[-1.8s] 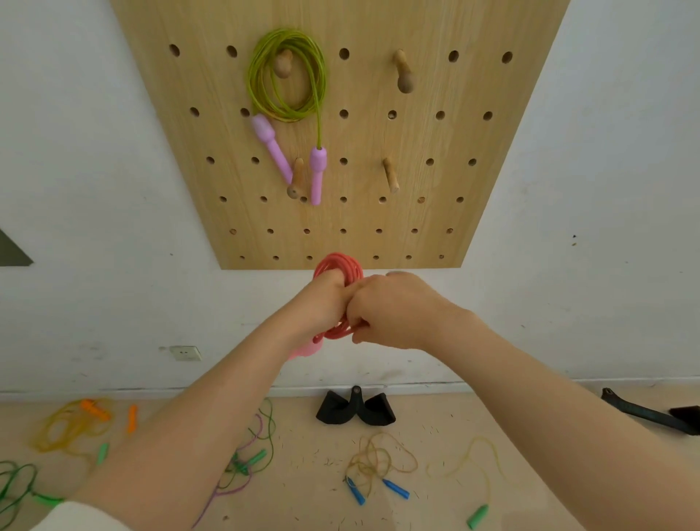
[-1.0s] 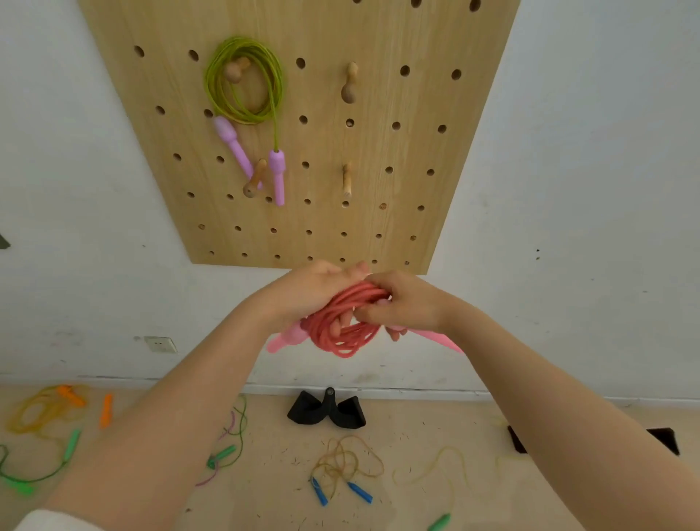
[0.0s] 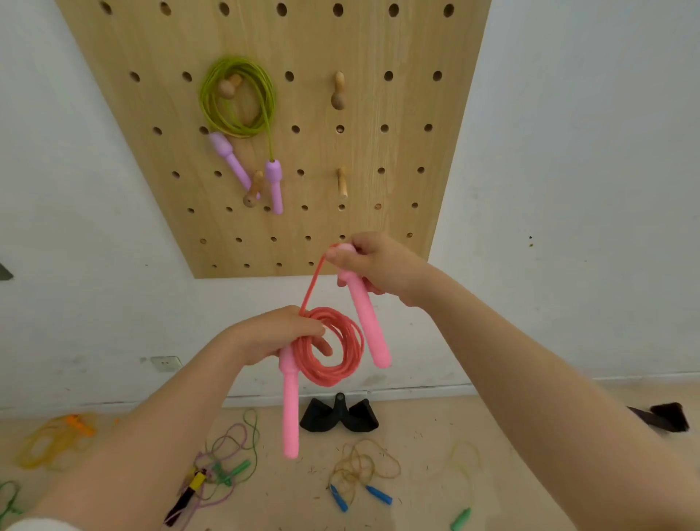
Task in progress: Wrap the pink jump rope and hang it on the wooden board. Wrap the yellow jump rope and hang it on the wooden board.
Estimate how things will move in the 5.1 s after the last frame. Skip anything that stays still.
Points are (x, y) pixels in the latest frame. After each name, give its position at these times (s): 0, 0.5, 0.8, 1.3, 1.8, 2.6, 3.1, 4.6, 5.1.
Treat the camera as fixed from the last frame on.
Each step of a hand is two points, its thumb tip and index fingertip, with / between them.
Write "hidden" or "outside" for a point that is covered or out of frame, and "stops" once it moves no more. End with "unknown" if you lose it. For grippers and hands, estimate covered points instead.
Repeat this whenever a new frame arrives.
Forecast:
pink jump rope: (329, 346) (293, 312) (288, 286) (274, 257) (326, 222) (346, 112) (343, 90) hidden hidden
left hand: (325, 334)/(331, 343) (285, 296)/(298, 293) (260, 277)/(279, 269) (246, 246)/(258, 241) (309, 208)/(320, 198) (333, 112)/(327, 81) (326, 74)/(317, 60) (313, 417)/(312, 411) (354, 494)/(354, 488)
right hand: (321, 253)/(333, 268) (295, 300)/(286, 277) (275, 265)/(287, 233) (263, 234)/(254, 225) (329, 159)/(331, 216) (345, 86)/(350, 78) (354, 66)/(358, 46) (366, 411)/(364, 417) (410, 501)/(409, 492)

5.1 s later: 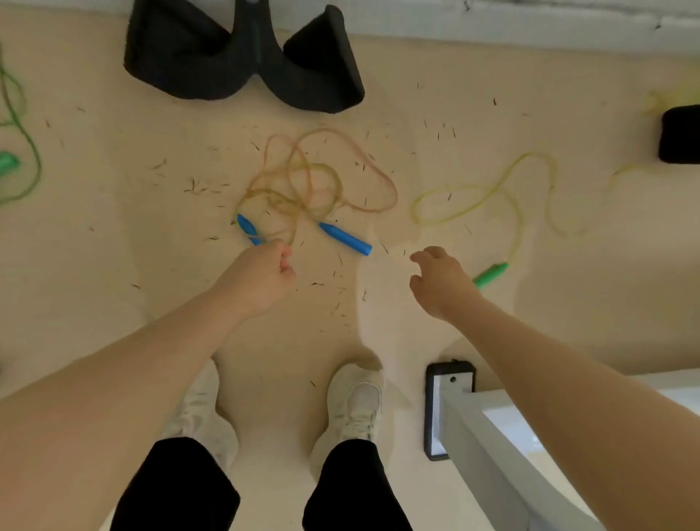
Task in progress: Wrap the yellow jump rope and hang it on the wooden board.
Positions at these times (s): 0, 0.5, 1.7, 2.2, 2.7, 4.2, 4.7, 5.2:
left hand: (289, 260)/(290, 242) (351, 237)/(359, 231) unknown
right hand: (418, 272)/(413, 251) (447, 230)/(441, 219) unknown

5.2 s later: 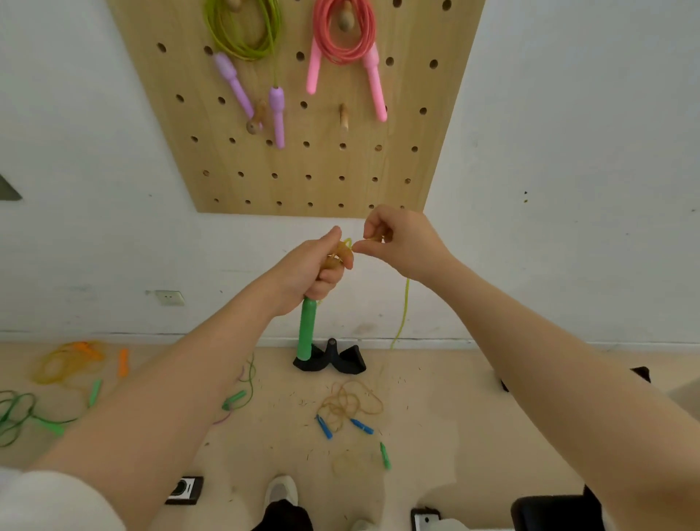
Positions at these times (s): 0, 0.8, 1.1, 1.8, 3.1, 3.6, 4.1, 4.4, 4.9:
yellow jump rope with green handles: (341, 258) (282, 204) (254, 180) (261, 203) (316, 183) (279, 187) (299, 184) (259, 204) (337, 213)
left hand: (340, 230)/(348, 266) (261, 156)/(278, 179) (221, 136)/(244, 122) (266, 179)/(287, 190) (288, 144)/(293, 167) (264, 138)/(278, 114) (288, 141)/(311, 121) (242, 172)/(242, 158) (342, 190)/(361, 202)
right hand: (352, 244)/(368, 236) (306, 170)/(307, 197) (308, 220)/(318, 243) (274, 179)/(286, 165) (336, 161)/(338, 182) (354, 234)/(349, 239) (318, 224)/(317, 235) (349, 253)/(348, 266) (344, 204)/(354, 188)

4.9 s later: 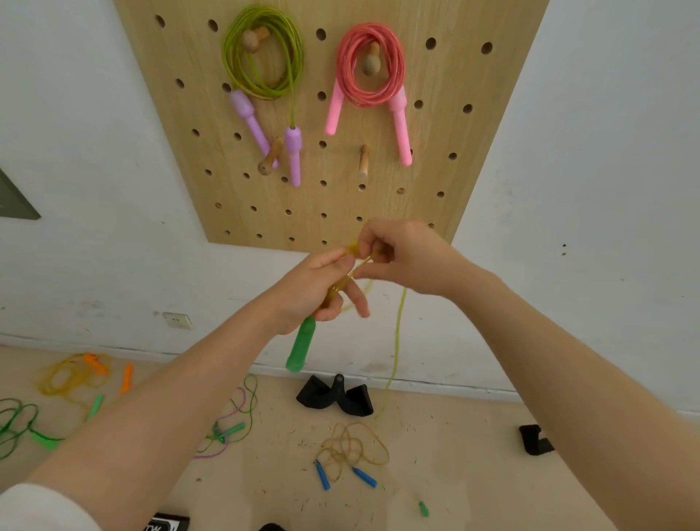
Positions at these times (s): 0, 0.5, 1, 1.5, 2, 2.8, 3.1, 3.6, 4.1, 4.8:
yellow jump rope with green handles: (343, 282) (335, 254) (343, 286) (347, 272) (313, 285) (283, 245) (267, 254) (244, 252) (170, 199) (208, 249)
left hand: (352, 254)/(372, 268) (309, 213)/(314, 234) (333, 239)/(297, 274) (337, 231)/(370, 233) (329, 258)/(313, 236) (284, 201)/(307, 172) (272, 210)/(272, 192) (267, 206)/(262, 237) (154, 141)/(172, 123) (201, 179)/(198, 224)
right hand: (351, 273)/(364, 256) (365, 270)/(351, 284) (343, 277)/(355, 279) (368, 242)/(362, 260) (336, 329)/(329, 325) (317, 284)/(311, 307) (284, 275)/(285, 280) (272, 215)/(287, 197) (228, 261)/(220, 274) (254, 189)/(258, 190)

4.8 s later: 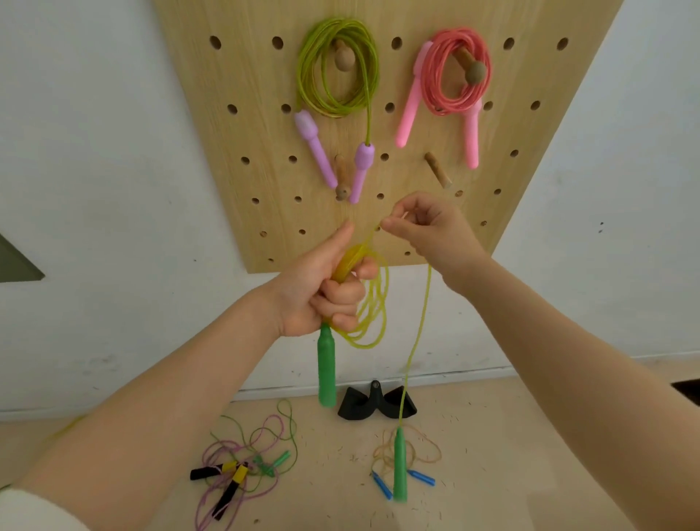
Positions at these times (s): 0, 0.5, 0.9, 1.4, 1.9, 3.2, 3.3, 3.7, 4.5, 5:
yellow jump rope with green handles: (359, 296) (366, 251) (438, 287) (373, 280) (370, 268) (373, 281) (365, 277) (379, 280) (341, 263) (342, 175)
left hand: (353, 221)/(367, 273) (375, 214)/(376, 199) (453, 238)/(470, 283) (345, 225)/(367, 214) (349, 223)/(336, 262) (340, 233)/(343, 260) (331, 223)/(336, 253) (354, 217)/(350, 252) (325, 187)/(325, 228) (324, 119)/(337, 152)
right hand: (381, 220)/(393, 222) (417, 311)/(407, 319) (452, 243)/(463, 257) (396, 303)/(385, 313) (373, 266)/(379, 278) (416, 173)/(406, 220) (370, 210)/(356, 253) (362, 252)/(345, 236) (343, 192)/(320, 207) (366, 159)/(354, 158)

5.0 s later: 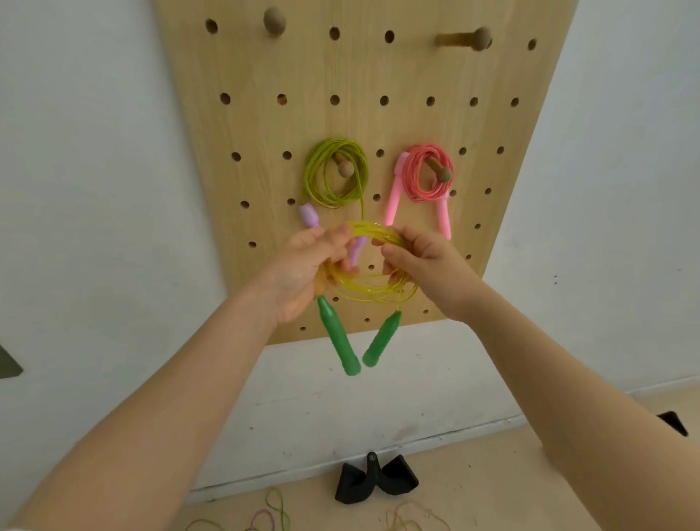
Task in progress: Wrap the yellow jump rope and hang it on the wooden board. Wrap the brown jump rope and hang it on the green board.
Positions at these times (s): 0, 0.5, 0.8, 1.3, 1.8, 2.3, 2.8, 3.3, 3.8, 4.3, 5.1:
yellow jump rope with green handles: (367, 264) (289, 93) (278, 36) (282, 55) (347, 155) stops
brown jump rope with blue handles: (413, 518) (413, 518) (413, 518) (413, 518) (413, 518) (413, 518) (413, 518) outside (397, 510) (435, 453) (473, 453)
left hand: (353, 225)/(362, 247) (253, 79)/(253, 59) (244, 14)/(245, 4) (257, 36)/(242, 21) (270, 252)/(254, 228) (326, 482)/(328, 480) outside outside (390, 489)/(404, 504) (422, 427)/(440, 425) (300, 462)/(317, 458)
right hand: (381, 249)/(372, 249) (315, 79)/(315, 66) (301, 8)/(301, 3) (298, 49)/(311, 30) (309, 241)/(290, 228) (397, 459)/(387, 462) outside outside outside (414, 438)/(396, 413) (480, 435)/(449, 429)

